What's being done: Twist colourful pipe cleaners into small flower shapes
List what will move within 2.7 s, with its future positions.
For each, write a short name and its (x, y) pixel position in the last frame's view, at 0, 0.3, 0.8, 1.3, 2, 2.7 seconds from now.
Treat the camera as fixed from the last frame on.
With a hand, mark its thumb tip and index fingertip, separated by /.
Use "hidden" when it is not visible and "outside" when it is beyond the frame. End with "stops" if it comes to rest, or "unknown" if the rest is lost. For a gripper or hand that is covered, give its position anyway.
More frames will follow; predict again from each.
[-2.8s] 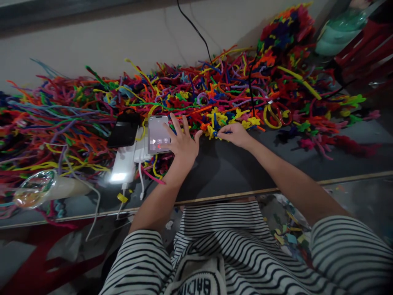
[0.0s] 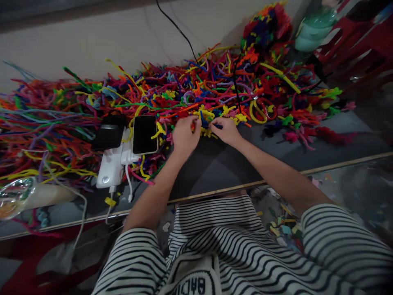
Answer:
left hand: (196, 121)/(196, 117) (205, 127)/(204, 129) (209, 127)/(205, 133) (210, 131)/(207, 132) (208, 123)/(206, 129) (206, 125)/(204, 132)
right hand: (209, 125)/(209, 129) (205, 126)/(208, 131) (214, 120)/(210, 119) (206, 124)/(206, 129) stops

